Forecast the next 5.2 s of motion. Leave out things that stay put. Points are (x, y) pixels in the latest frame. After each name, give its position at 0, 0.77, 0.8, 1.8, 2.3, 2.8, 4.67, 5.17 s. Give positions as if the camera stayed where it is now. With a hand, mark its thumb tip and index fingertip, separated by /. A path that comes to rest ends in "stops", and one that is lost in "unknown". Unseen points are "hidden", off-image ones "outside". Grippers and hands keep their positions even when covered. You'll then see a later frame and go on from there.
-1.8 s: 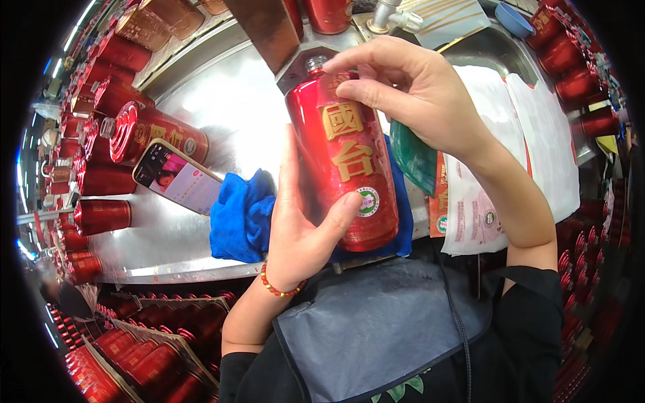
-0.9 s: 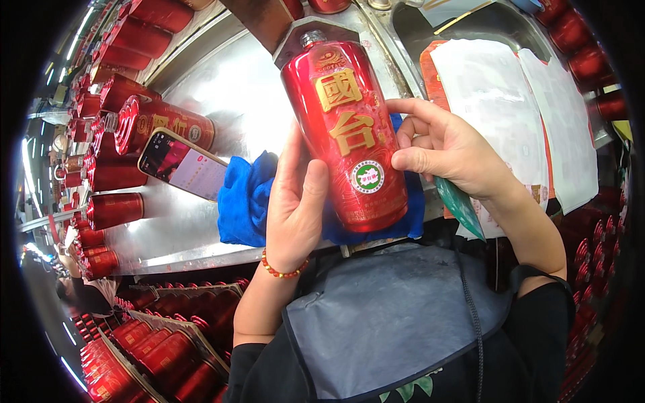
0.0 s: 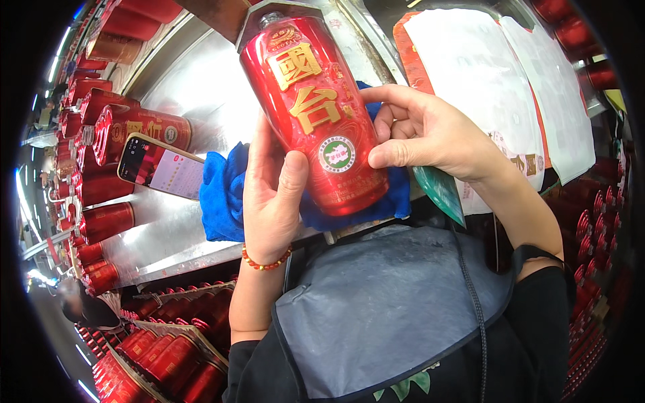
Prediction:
red bottle with gold characters: (314, 116) (312, 117) (313, 118) (326, 110) (327, 110) (328, 103) (319, 115) (319, 114)
green plastic squeegee: (439, 191) (411, 133) (418, 132) (372, 227) (354, 244) (346, 239) (385, 89) (387, 87)
left hand: (300, 151)/(274, 101) (368, 198)/(249, 109) (368, 197)/(250, 109) (371, 185)/(270, 103) (364, 176)/(281, 104) (362, 179)/(287, 105) (278, 56)/(271, 29) (262, 51)/(272, 23)
right hand: (368, 162)/(354, 104) (405, 125)/(401, 107) (410, 121)/(408, 106) (401, 234)/(369, 224) (384, 248)/(341, 237) (382, 241)/(336, 227) (313, 52)/(349, 52) (307, 49)/(351, 56)

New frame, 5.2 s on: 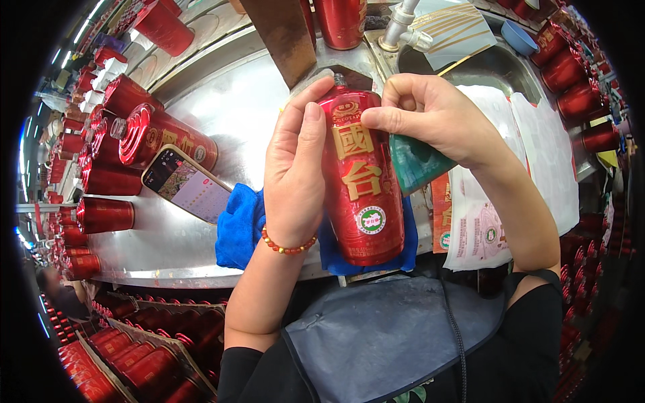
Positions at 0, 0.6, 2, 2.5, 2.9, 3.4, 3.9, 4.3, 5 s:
green plastic squeegee: (416, 162) (421, 164) (432, 143) (388, 71) (392, 61) (398, 59) (377, 67) (389, 59) (370, 73)
left hand: (322, 108)/(330, 80) (320, 118)/(320, 83) (345, 135)/(321, 88) (364, 145)/(323, 88) (367, 146)/(325, 91) (366, 149)/(323, 95) stops
right hand: (361, 117)/(391, 128) (367, 123)/(398, 123) (391, 97)/(399, 106) (382, 93)/(370, 58) (391, 75)/(381, 49) (387, 79)/(379, 52) (370, 80)/(360, 60) (389, 72)/(375, 44) (355, 77)/(358, 60)

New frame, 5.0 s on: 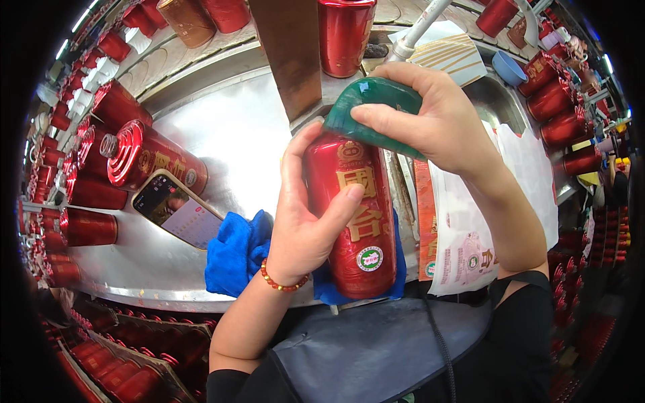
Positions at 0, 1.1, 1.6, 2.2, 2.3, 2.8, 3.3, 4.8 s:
green plastic squeegee: (373, 113) (389, 142) (395, 191) (425, 171) (423, 181) (397, 260) (434, 239) (392, 241)
left hand: (359, 187)/(319, 126) (353, 189)/(308, 127) (374, 256)/(297, 165) (371, 302)/(289, 176) (367, 317)/(296, 187) (367, 277)/(303, 184) (368, 275)/(321, 183) (363, 276)/(318, 195)
right hand: (359, 117)/(361, 96) (382, 156)/(381, 134) (402, 174)/(402, 166) (418, 177)/(414, 163) (417, 199)/(410, 181) (406, 264)/(397, 257) (422, 255)/(414, 247) (407, 251)/(385, 237)

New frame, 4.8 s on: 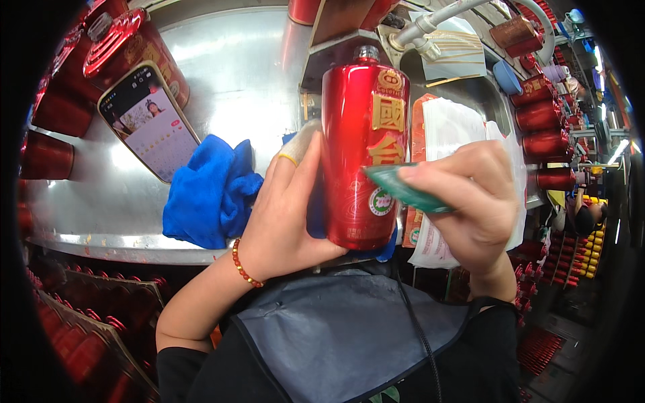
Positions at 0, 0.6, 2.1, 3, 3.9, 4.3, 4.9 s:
green plastic squeegee: (405, 187) (382, 196) (403, 152) (414, 81) (377, 156) (369, 252) (393, 286)
crumpled blue cloth: (211, 192) (211, 192) (211, 192) (211, 192) (211, 192) (211, 192) (227, 195)
right hand: (414, 204)/(405, 179) (406, 185)/(395, 158) (417, 152)/(416, 118) (414, 90)/(409, 68) (397, 180)/(376, 158) (387, 258)/(371, 247) (405, 287)/(404, 275)

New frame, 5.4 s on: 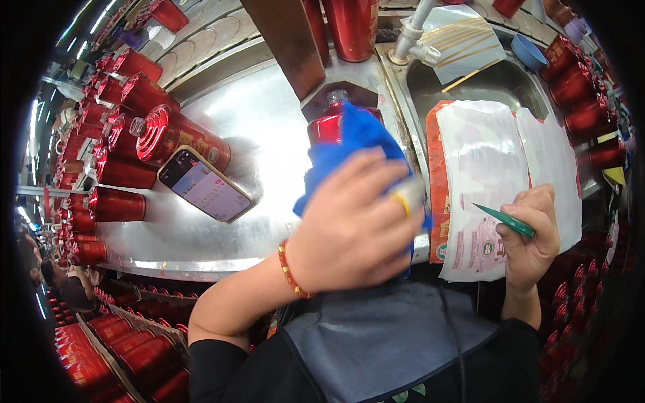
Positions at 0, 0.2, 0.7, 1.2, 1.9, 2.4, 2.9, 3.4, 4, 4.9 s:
red bottle with gold characters: (348, 166) (348, 166) (348, 166) (348, 166) (350, 187) (356, 183) (357, 181) (358, 184) (366, 183) (357, 182)
green plastic squeegee: (506, 221) (500, 219) (480, 218) (376, 252) (409, 221) (410, 205) (407, 188) (427, 100) (504, 183) (480, 96)
crumpled blue cloth: (358, 166) (365, 210) (359, 218) (242, 233) (232, 242) stops
left hand: (397, 240)/(420, 212) (399, 279)/(416, 262) (393, 299)/(395, 291) (253, 237)/(239, 225) (389, 245)/(324, 166) (376, 249)/(323, 168) (377, 253)/(337, 161) (373, 258)/(333, 172) (371, 258)/(348, 183) (383, 267)/(315, 177)
right hand: (485, 228)/(501, 209) (484, 226)/(498, 209) (469, 227)/(478, 207) (396, 258)/(378, 251) (436, 230)/(408, 209) (423, 213)/(410, 187) (419, 210)/(402, 189) (414, 130)/(410, 109) (507, 165)/(495, 159) (462, 94)/(451, 83)

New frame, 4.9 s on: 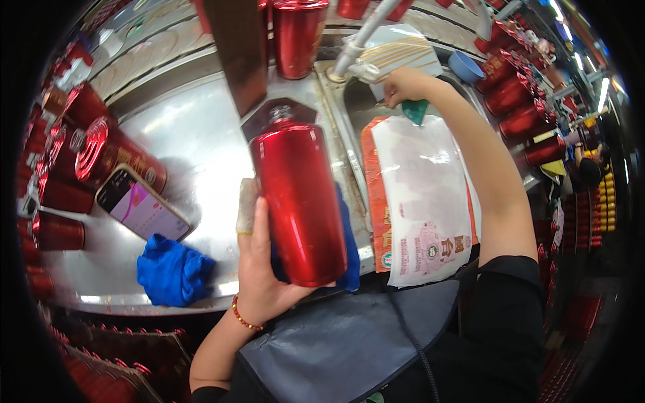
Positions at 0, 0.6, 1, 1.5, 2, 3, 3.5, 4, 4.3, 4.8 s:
red bottle with gold characters: (299, 199) (292, 197) (289, 195) (291, 195) (287, 191) (277, 181) (271, 177) (266, 181) (268, 182) (274, 183)
green plastic squeegee: (414, 110) (511, 204) (481, 265) (474, 262) (517, 152) (539, 303) (454, 265) (507, 214) (496, 228) (501, 237)
white paper sheet: (491, 179) (491, 179) (491, 179) (489, 182) (508, 146) (514, 276) hidden hidden hidden hidden
left hand: (331, 283)/(255, 197) (308, 281)/(243, 199) (298, 269)/(236, 193) (300, 269)/(238, 191) (294, 264)/(236, 191) (272, 245)/(236, 183) (266, 237)/(233, 178) (262, 242)/(232, 182) (261, 244)/(229, 183) (269, 244)/(236, 182)
right hand: (396, 109)/(385, 98) (494, 181)/(495, 171) (483, 234)/(485, 229) (477, 230)/(479, 229) (512, 126)/(515, 117) (543, 268)/(554, 241) (455, 249)/(463, 247) (509, 192)/(516, 203) (497, 209)/(521, 210) (507, 219)/(503, 222)

